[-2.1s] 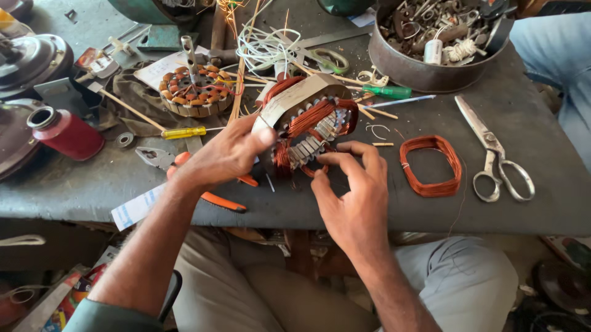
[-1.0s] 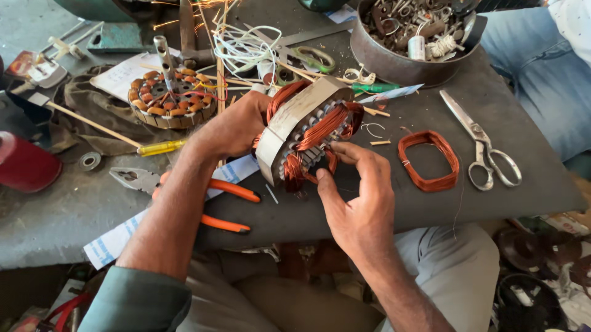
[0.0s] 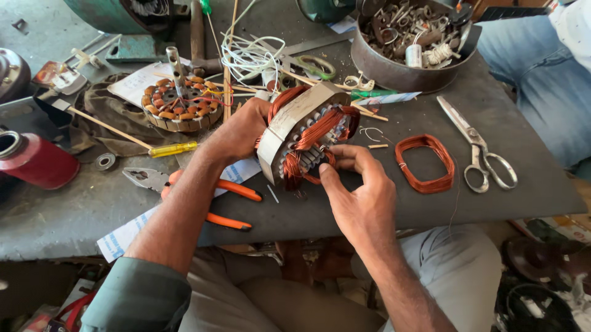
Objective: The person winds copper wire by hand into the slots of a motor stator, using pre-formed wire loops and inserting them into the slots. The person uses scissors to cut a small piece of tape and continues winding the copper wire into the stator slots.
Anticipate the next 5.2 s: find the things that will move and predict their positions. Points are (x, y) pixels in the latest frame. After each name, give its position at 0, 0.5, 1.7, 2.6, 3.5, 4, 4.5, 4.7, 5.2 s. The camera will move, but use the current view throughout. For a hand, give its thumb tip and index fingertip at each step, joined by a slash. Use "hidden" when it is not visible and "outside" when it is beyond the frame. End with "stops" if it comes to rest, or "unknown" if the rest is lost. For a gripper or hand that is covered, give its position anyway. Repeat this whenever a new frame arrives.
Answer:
motor stator with copper windings: (306, 132) (304, 136) (306, 138) (295, 147) (300, 138) stops
copper wire loop: (319, 167) (319, 167) (319, 171) (317, 176) (320, 174) (316, 166) (313, 165) (312, 164) (305, 172)
left hand: (292, 140)/(296, 134) (289, 145)/(291, 143) (285, 148)/(290, 144) (283, 150)/(287, 149) (277, 133)/(278, 141) (278, 138)/(278, 131) (281, 145)/(286, 139) stops
right hand: (324, 168)/(335, 151) (318, 154)/(329, 151) (323, 155)/(326, 157) (324, 154)/(327, 148) (336, 167)/(339, 160) (336, 175)/(336, 165) (387, 146)/(390, 139) (324, 166)/(335, 145) (313, 157)/(317, 142)

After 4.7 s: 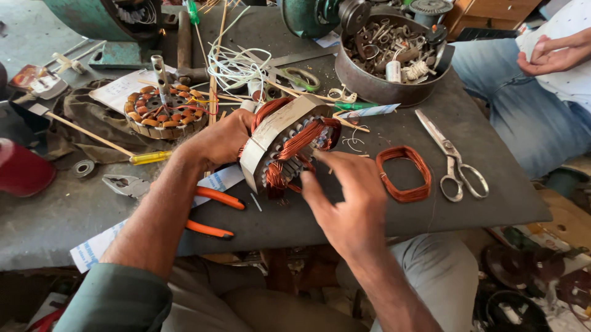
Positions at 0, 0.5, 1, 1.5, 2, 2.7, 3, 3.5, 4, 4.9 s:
left hand: (270, 157)/(276, 150) (272, 153)/(278, 149) (275, 152)/(285, 139) (271, 154)/(279, 147) (273, 156)/(280, 146) (276, 152)/(280, 136) (275, 150)/(278, 134) (274, 152)/(279, 142) (274, 141)/(283, 121) (275, 148)/(286, 135)
right hand: (312, 175)/(322, 156) (301, 166)/(305, 153) (301, 162)/(299, 161) (302, 162)/(293, 174) (295, 168)/(294, 174) (330, 181)/(334, 155) (323, 183)/(321, 151) (329, 179)/(331, 150) (303, 180)/(312, 160) (326, 174)/(324, 158)

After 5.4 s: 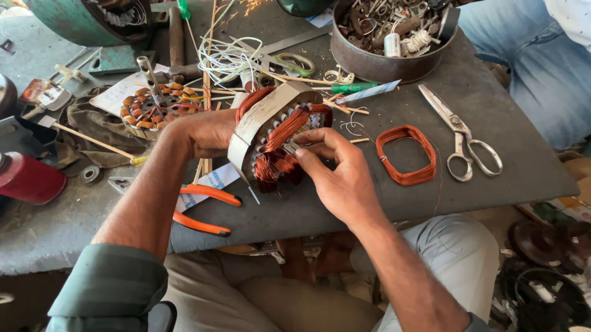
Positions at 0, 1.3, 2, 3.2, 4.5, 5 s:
left hand: (261, 150)/(286, 129) (262, 145)/(279, 129) (259, 149)/(275, 120) (269, 129)/(281, 123) (271, 140)/(281, 135) (273, 141)/(283, 130)
right hand: (299, 153)/(296, 143) (312, 157)/(314, 147) (319, 172)/(310, 160) (296, 194)/(286, 168) (298, 156)/(297, 144) (304, 164)/(306, 149)

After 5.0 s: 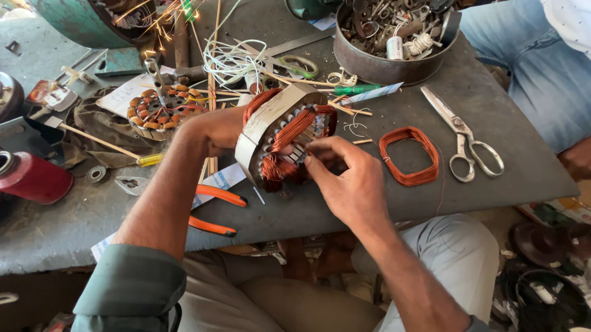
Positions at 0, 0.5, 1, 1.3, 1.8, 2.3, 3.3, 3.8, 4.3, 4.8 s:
copper wire loop: (292, 170) (292, 166) (293, 165) (293, 165) (295, 165) (296, 164) (298, 160) (311, 158) (311, 156) (308, 161)
left hand: (277, 139)/(286, 128) (269, 135)/(275, 125) (267, 132)/(269, 119) (269, 132)/(270, 117) (267, 133)/(265, 122) (267, 133)/(266, 112) (270, 136)/(263, 104) (281, 134)/(282, 122) (264, 133)/(253, 110) (278, 143)/(277, 123)
right hand: (308, 161)/(310, 146) (308, 156)/(314, 153) (308, 157)/(316, 151) (310, 156)/(316, 153) (313, 157)/(316, 149) (315, 155)/(319, 147) (320, 157)/(320, 149) (315, 157)/(323, 145) (306, 160)/(321, 152) (309, 156)/(319, 155)

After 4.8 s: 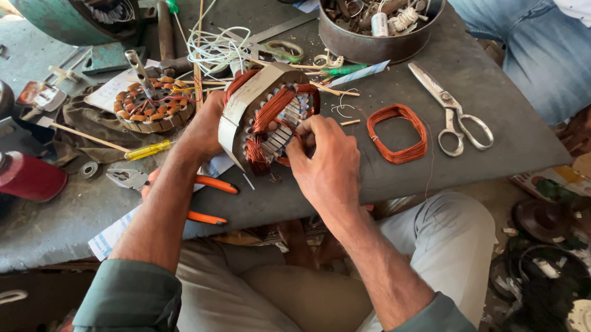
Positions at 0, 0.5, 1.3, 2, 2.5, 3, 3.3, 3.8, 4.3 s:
left hand: (263, 128)/(262, 109) (249, 120)/(254, 112) (253, 124)/(258, 110) (256, 125)/(257, 109) (255, 125)/(258, 106) (260, 126)/(258, 87) (260, 130)/(246, 84) (259, 130)/(263, 99) (254, 115)/(259, 101)

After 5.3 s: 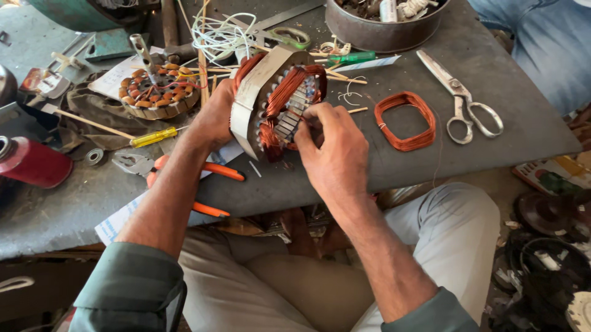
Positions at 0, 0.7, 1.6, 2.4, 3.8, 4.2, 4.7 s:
motor stator with copper windings: (277, 102) (278, 104) (277, 102) (279, 102) (235, 108) stops
copper wire loop: (295, 132) (297, 136) (301, 139) (301, 138) (246, 138) stops
left hand: (270, 113)/(275, 87) (261, 113)/(263, 96) (266, 118)/(250, 77) (267, 117)/(258, 72) (90, 228)/(88, 227) (82, 232)/(81, 232) (95, 222)/(85, 228)
right hand: (300, 125)/(308, 116) (303, 121)/(314, 120) (309, 119)/(318, 73) (308, 121)/(323, 76) (268, 200)/(263, 179) (208, 260)/(188, 234) (191, 265)/(168, 243)

